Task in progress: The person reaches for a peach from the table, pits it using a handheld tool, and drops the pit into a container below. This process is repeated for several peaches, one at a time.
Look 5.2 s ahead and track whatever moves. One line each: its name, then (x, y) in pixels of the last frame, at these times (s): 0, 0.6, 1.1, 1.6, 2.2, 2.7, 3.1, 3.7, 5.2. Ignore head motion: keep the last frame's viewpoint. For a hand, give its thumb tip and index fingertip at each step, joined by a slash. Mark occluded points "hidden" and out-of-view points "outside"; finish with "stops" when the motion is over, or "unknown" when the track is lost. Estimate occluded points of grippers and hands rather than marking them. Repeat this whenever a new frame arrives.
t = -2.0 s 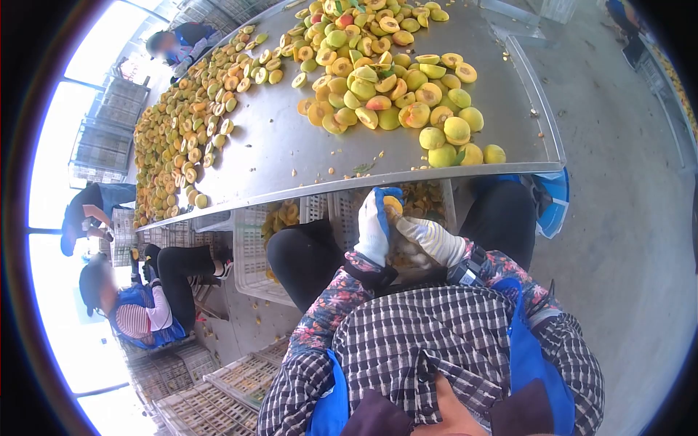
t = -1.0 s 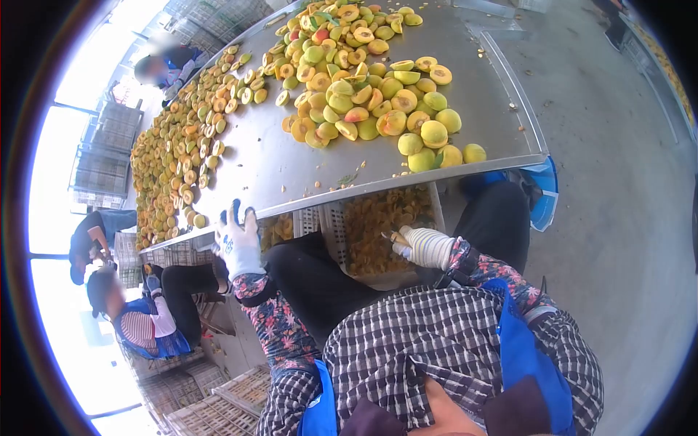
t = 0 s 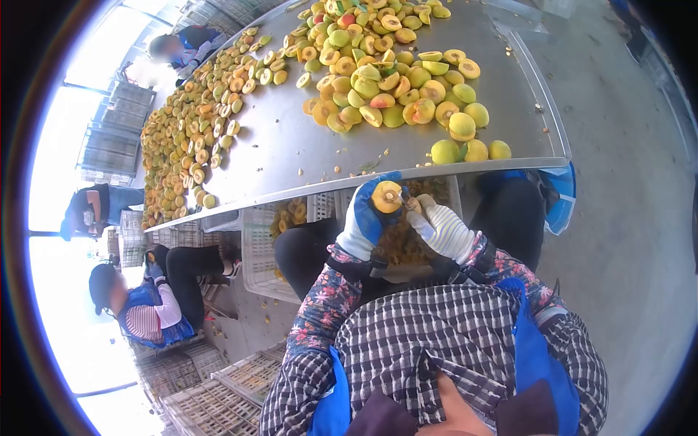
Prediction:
metal pitting tool: (409, 203) (405, 208) (406, 206) (405, 215) (405, 218) (407, 218) (404, 220) (407, 225) (415, 230)
yellow-green peach half: (387, 196) (394, 204) (397, 204) (399, 205) (403, 208) (405, 210) (400, 209) (403, 215) hidden
left hand: (375, 184)/(394, 176) (388, 189)/(401, 186) (387, 188)/(400, 184) (380, 181)/(398, 189) (390, 180)/(409, 196) (402, 182)/(413, 203) (389, 179)/(406, 196) (395, 183)/(410, 201) (382, 150)/(376, 142)
right hand: (411, 216)/(415, 209) (407, 222)/(417, 213) (409, 219)/(420, 211) (404, 226)/(411, 218) (404, 227)/(403, 223) (409, 218)/(404, 236) (403, 225)/(395, 223) (403, 229)/(405, 228) (418, 236)/(421, 240)

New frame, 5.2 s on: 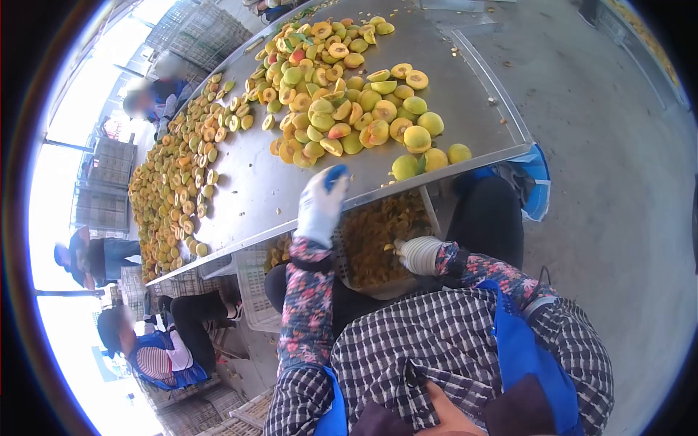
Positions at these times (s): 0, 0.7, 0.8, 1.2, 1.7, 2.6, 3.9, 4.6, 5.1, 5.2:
metal pitting tool: (392, 247) (387, 240) (385, 238) (391, 236) (378, 232) (377, 238) (371, 242) (380, 243) (393, 245) (394, 244)
green-skinned peach half: (406, 167) (344, 184) (336, 202) (342, 236) (355, 233) (366, 231) (369, 232) (277, 242) hidden hidden
left hand: (340, 179)/(335, 172) (321, 172)/(346, 161) (311, 189)/(340, 178) (316, 223)/(342, 217) (335, 227)/(348, 213) (343, 215)/(358, 216) (353, 208)/(365, 214) (259, 224)/(269, 220) (422, 137)/(410, 119) (427, 136)/(416, 118)
right hand: (395, 252)/(400, 255) (396, 256)/(394, 244) (396, 255)/(396, 240) (395, 251)/(394, 233) (380, 245)/(382, 228) (378, 248)/(384, 235) (374, 245)/(379, 260) (385, 250)/(389, 254) (400, 257)/(403, 245) (401, 254)/(403, 241)

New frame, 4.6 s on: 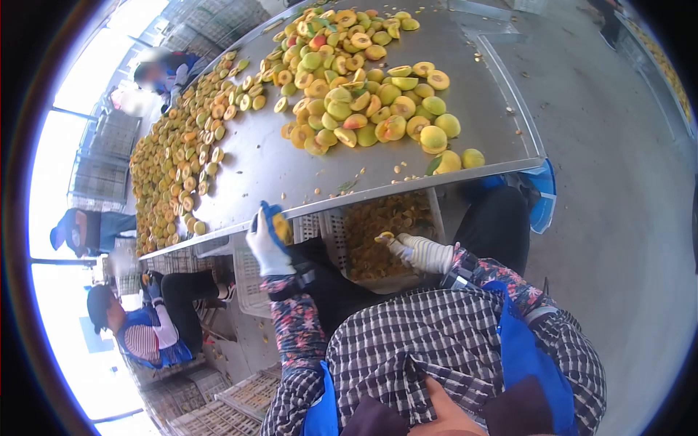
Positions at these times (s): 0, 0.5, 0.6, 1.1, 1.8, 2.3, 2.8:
metal pitting tool: (386, 239) (397, 241) (398, 241) (392, 219) (384, 223) (388, 219) (381, 226)
yellow peach half: (433, 138) (435, 137) (435, 134) (353, 191) (379, 220) stops
left hand: (266, 208)/(276, 204) (441, 138)/(430, 118) (446, 138)/(436, 118) (338, 179)/(354, 171) (363, 200)/(381, 202) (353, 207)/(372, 190) (349, 195)/(366, 198)
right hand: (391, 246)/(393, 250) (403, 254)/(407, 243) (404, 252)/(408, 239) (394, 232)/(397, 220) (388, 237)/(395, 224) (391, 231)/(398, 220) (390, 242)/(394, 226)

